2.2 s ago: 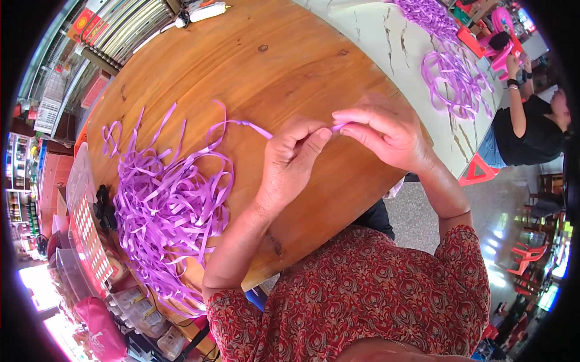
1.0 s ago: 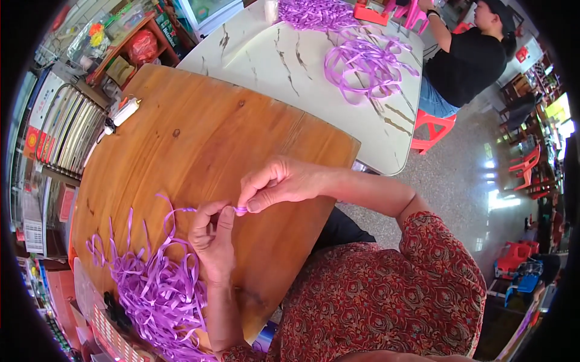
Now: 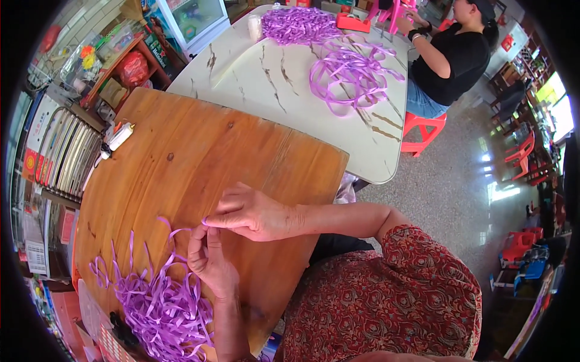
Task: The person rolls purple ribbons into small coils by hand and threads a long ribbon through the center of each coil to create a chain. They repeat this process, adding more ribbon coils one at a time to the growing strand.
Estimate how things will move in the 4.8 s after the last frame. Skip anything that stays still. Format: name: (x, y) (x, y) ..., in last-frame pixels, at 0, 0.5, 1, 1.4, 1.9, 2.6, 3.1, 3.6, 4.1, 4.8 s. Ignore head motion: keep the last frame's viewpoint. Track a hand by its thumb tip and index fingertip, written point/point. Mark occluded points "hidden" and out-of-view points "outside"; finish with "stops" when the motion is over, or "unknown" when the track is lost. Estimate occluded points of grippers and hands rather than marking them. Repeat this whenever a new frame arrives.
left hand: (213, 232)/(206, 226) (215, 233)/(210, 228) (221, 228)/(220, 223) (230, 229)/(230, 225) (221, 228)/(218, 226) (214, 237)/(210, 230) (221, 236)/(215, 229) stops
right hand: (225, 231)/(206, 223) (226, 231)/(212, 221) (236, 224)/(220, 218) (241, 230)/(222, 227) (227, 226)/(223, 220) (223, 222)/(214, 220) (230, 227)/(224, 226) (235, 218)/(233, 215) (234, 208)/(229, 205) (233, 213)/(230, 209)

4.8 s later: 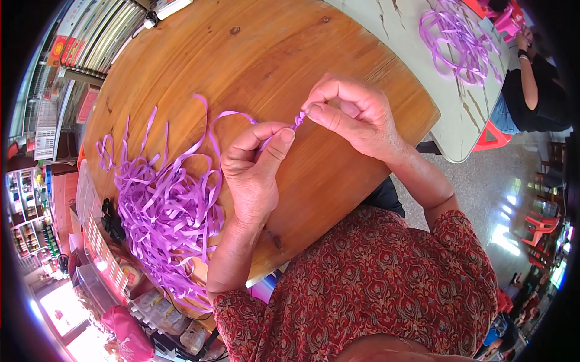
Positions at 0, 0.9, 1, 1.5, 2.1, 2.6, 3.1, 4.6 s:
purple ribbon with coil-like ends: (234, 112) (216, 122) (215, 129) (224, 147) (257, 128) (290, 116) (244, 121) (230, 123)
left hand: (286, 136)/(283, 126) (308, 140)/(307, 133) (291, 137)/(286, 130) (94, 184)/(95, 171) (163, 147)/(141, 132) (260, 124)/(263, 123) (313, 111)/(308, 87) (320, 119)/(318, 112)
right hand: (312, 114)/(310, 107) (336, 129)/(320, 100) (313, 143)/(292, 100) (320, 135)/(312, 127) (345, 106)/(333, 102) (360, 97)/(353, 90) (348, 111)/(339, 103) (352, 128)/(350, 120)

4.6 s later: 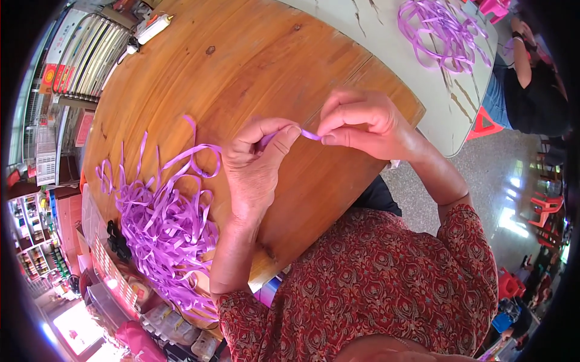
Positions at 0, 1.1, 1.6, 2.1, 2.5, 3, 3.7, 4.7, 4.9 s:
purple ribbon with coil-like ends: (208, 147) (212, 148) (207, 149) (206, 150) (210, 148) (214, 149) (215, 144) (221, 138) (221, 141)
left hand: (295, 132)/(292, 126) (296, 133)/(292, 125) (301, 134)/(300, 128) (314, 141)/(314, 134) (304, 130)/(301, 127) (307, 142)/(304, 134) (300, 140)/(296, 133) (304, 138)/(300, 127) (302, 147)/(300, 135)
right hand: (328, 137)/(324, 131) (308, 132)/(298, 117) (318, 137)/(301, 121) (331, 144)/(310, 130) (318, 139)/(313, 117) (318, 127)/(315, 131) (313, 141)/(311, 127) (322, 135)/(322, 124) (319, 139)/(319, 129)

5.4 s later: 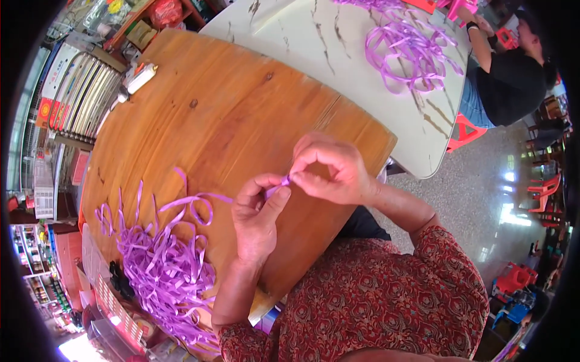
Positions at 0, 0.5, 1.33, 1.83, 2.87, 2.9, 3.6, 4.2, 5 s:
purple ribbon with coil-like ends: (208, 195) (207, 192) (212, 192) (240, 171) (183, 226) (184, 227) (179, 234) (202, 199) (249, 144)
left hand: (284, 191)/(280, 180) (278, 185)/(276, 176) (278, 194)/(277, 192) (222, 193)/(217, 184) (230, 213)/(226, 209) (230, 213)/(228, 210) (233, 222)/(230, 215) (145, 264)/(142, 265) (116, 273)/(117, 267)
right hand: (298, 176)/(301, 173) (299, 179)/(290, 156) (315, 188)/(311, 179) (351, 102)/(344, 97) (245, 210)/(215, 206) (246, 211)/(216, 208) (247, 204)/(232, 208) (382, 75)/(377, 72) (390, 62)/(383, 57)

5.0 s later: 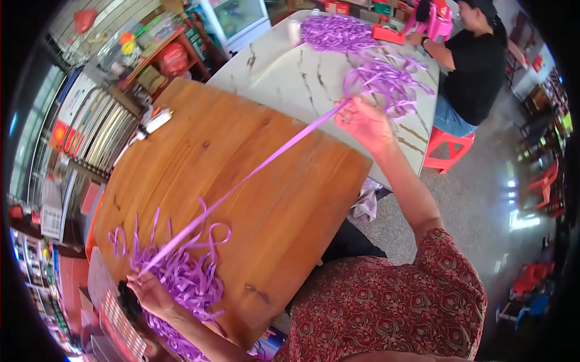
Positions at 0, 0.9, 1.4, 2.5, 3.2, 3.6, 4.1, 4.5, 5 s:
purple ribbon with coil-like ends: (254, 172) (259, 231) (253, 232) (251, 227) (248, 257) (258, 222) (258, 224) (254, 223) (261, 225)
left hand: (127, 283)/(130, 277) (220, 220)/(221, 210) (237, 230)/(239, 224) (257, 234)/(246, 217) (246, 234)/(244, 228) (256, 236)/(248, 225) (243, 236)/(231, 216) (253, 233)/(244, 221) (251, 232)/(249, 222)
right hand: (359, 100)/(353, 97) (287, 179)/(272, 160) (257, 213)/(245, 207) (258, 225)/(238, 205) (256, 239)/(236, 225) (259, 229)/(240, 208) (261, 215)/(250, 207) (259, 221)/(248, 213) (261, 215)/(250, 208)

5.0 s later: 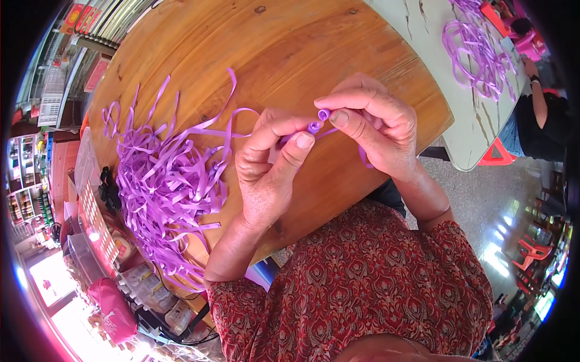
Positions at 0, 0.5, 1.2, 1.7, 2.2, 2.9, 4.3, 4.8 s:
purple ribbon with coil-like ends: (328, 132) (318, 125) (322, 135) (308, 160) (286, 133) (305, 170) (309, 150) (322, 139)
left hand: (307, 137)/(309, 122) (316, 139)/(310, 101) (300, 125)/(297, 109) (284, 125)/(281, 114) (189, 139)/(198, 121) (253, 121)/(269, 110) (299, 138)/(296, 122) (311, 154)/(303, 133)
right hand: (333, 118)/(322, 102) (327, 113)/(316, 73) (314, 113)/(300, 88) (303, 133)/(294, 117) (392, 82)/(381, 62) (331, 129)/(325, 101) (322, 148)/(314, 126) (333, 152)/(333, 133)

